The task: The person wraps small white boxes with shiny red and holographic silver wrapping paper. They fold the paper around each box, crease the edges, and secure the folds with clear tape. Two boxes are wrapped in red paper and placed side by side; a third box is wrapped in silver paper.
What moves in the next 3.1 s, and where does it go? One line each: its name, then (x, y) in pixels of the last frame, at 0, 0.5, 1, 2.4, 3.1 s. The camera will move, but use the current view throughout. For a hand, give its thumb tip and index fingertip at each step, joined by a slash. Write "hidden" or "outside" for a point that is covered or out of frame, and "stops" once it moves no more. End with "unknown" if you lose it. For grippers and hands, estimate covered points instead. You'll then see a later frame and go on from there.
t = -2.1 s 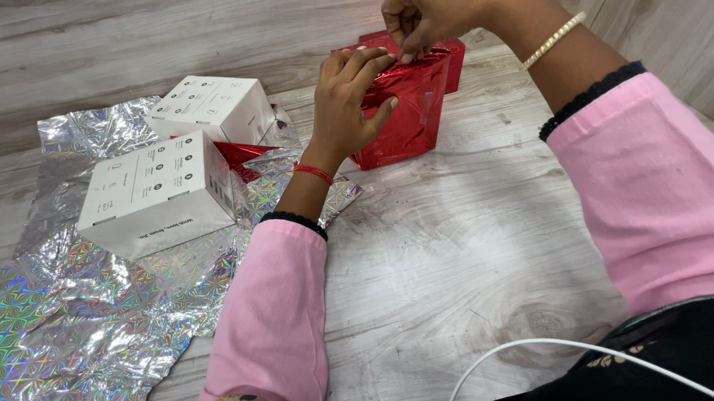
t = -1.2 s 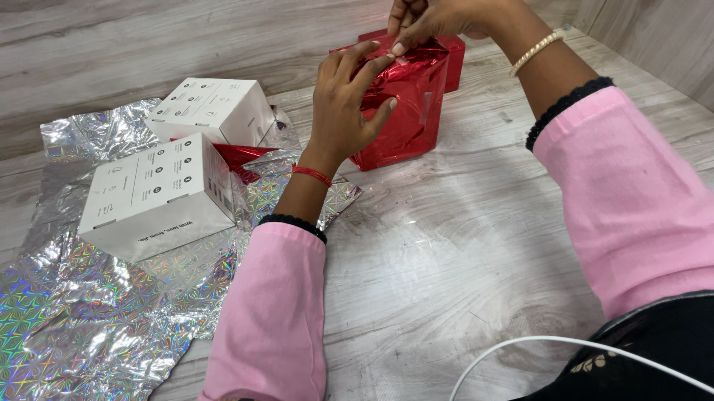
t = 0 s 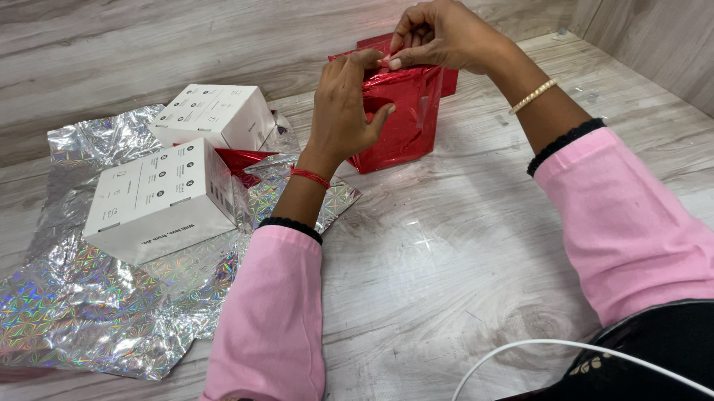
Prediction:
box wrapped in shiny red paper: (394, 115) (393, 111) (388, 107) (401, 84) (388, 86)
left hand: (393, 106)/(378, 56) (396, 107)/(364, 46) (393, 144)/(334, 91) (405, 162)/(346, 93) (371, 158)/(348, 105)
right hand: (393, 64)/(399, 52) (408, 101)/(410, 22) (411, 167)/(416, 95) (409, 79)/(375, 45) (413, 93)/(436, 18)

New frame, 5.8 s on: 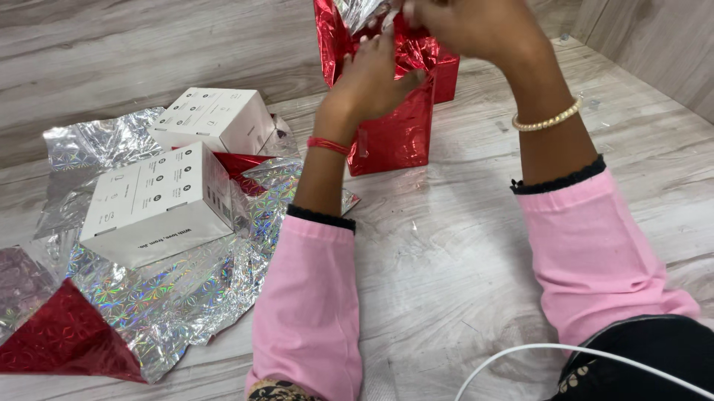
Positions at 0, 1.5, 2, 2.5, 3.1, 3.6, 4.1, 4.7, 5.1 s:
left hand: (421, 77)/(392, 24) (329, 34)/(295, 23) (316, 39)/(308, 41) (330, 38)/(304, 43) (338, 15)/(335, 29) (345, 35)/(312, 12) (357, 53)/outside (338, 3)/outside outside/(374, 1)

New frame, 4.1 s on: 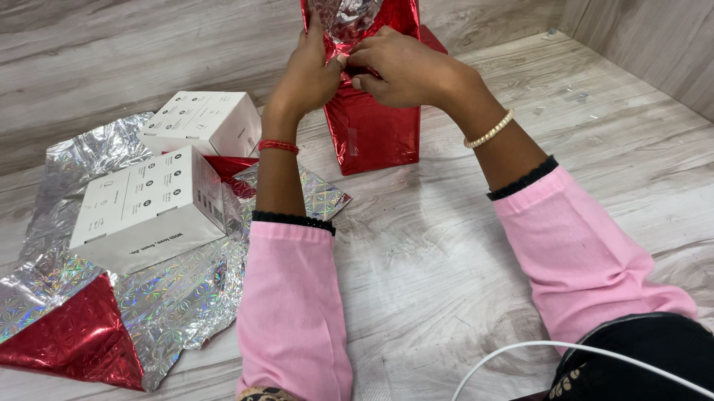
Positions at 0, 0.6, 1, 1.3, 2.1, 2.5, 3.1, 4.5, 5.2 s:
left hand: (344, 56)/(314, 2) (323, 6)/outside (333, 1)/(360, 4) (355, 2)/(374, 14) outside (326, 57)/(330, 60) (353, 64)/(356, 50) (355, 48)/(343, 27) (383, 64)/(371, 45)
right hand: (360, 82)/(353, 73) (356, 98)/(347, 67) (371, 94)/(351, 67) (389, 50)/(369, 16) (389, 55)/(363, 45) (388, 56)/(367, 45) (401, 39)/(437, 32) (382, 55)/(408, 4) (385, 51)/(418, 24)

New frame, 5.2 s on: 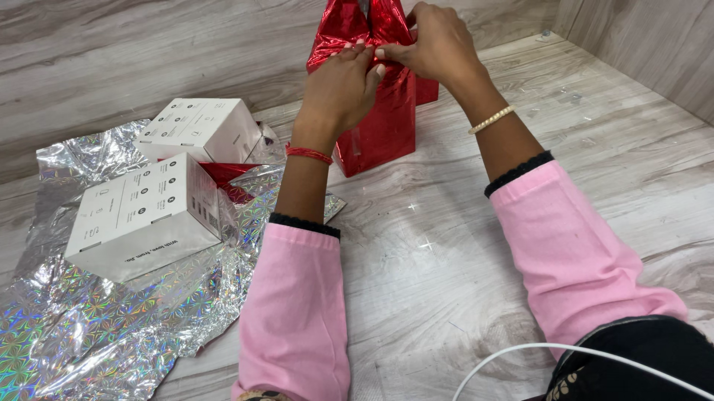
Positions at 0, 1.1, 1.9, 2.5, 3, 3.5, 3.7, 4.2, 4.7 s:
left hand: (379, 67)/(367, 48) (353, 30)/outside (341, 51)/(334, 31) (339, 54)/(327, 19) (343, 44)/(338, 30) (333, 33)/(328, 35) (331, 34)/(326, 35) (309, 25)/(303, 5) (317, 29)/(326, 26)
right hand: (381, 53)/(414, 26) (381, 50)/(367, 45) (389, 44)/(378, 45) (384, 51)/(372, 50) (382, 50)/(379, 49) (386, 51)/(375, 48) (384, 53)/(367, 46) (373, 58)/(357, 52) (371, 64)/(347, 56)

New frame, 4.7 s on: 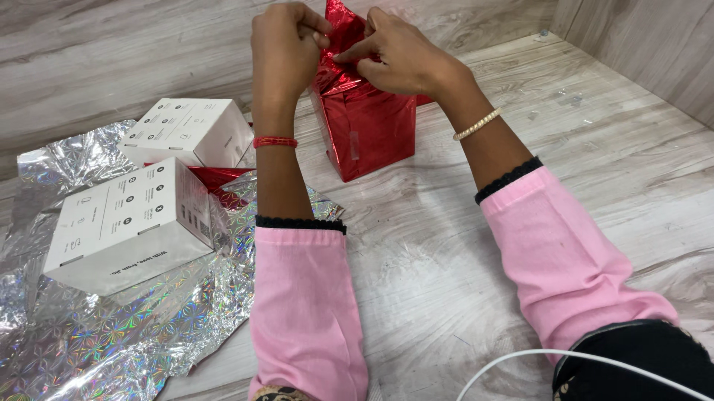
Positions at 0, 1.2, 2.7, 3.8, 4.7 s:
left hand: (309, 30)/(319, 27) (361, 63)/(341, 77) (360, 80)/(353, 66) (370, 69)/(357, 64) (370, 70)/(359, 54)
right hand: (366, 66)/(340, 58) (389, 33)/(377, 54) unknown

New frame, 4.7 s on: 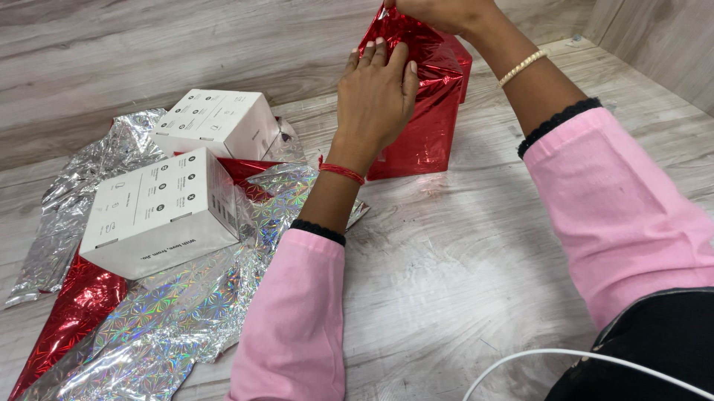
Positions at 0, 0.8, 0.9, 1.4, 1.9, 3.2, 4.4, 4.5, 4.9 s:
box wrapped in shiny red paper: (415, 111) (413, 122) (413, 123) (413, 125) (412, 128) (407, 122) stops
left hand: (410, 63)/(400, 47) (402, 69)/(393, 72) (402, 71)/(394, 74) (375, 68)/(377, 39) (378, 74)/(377, 61) (409, 120)/(400, 70) (403, 110)/(399, 71) (403, 106)/(396, 69) (403, 103)/(394, 71)

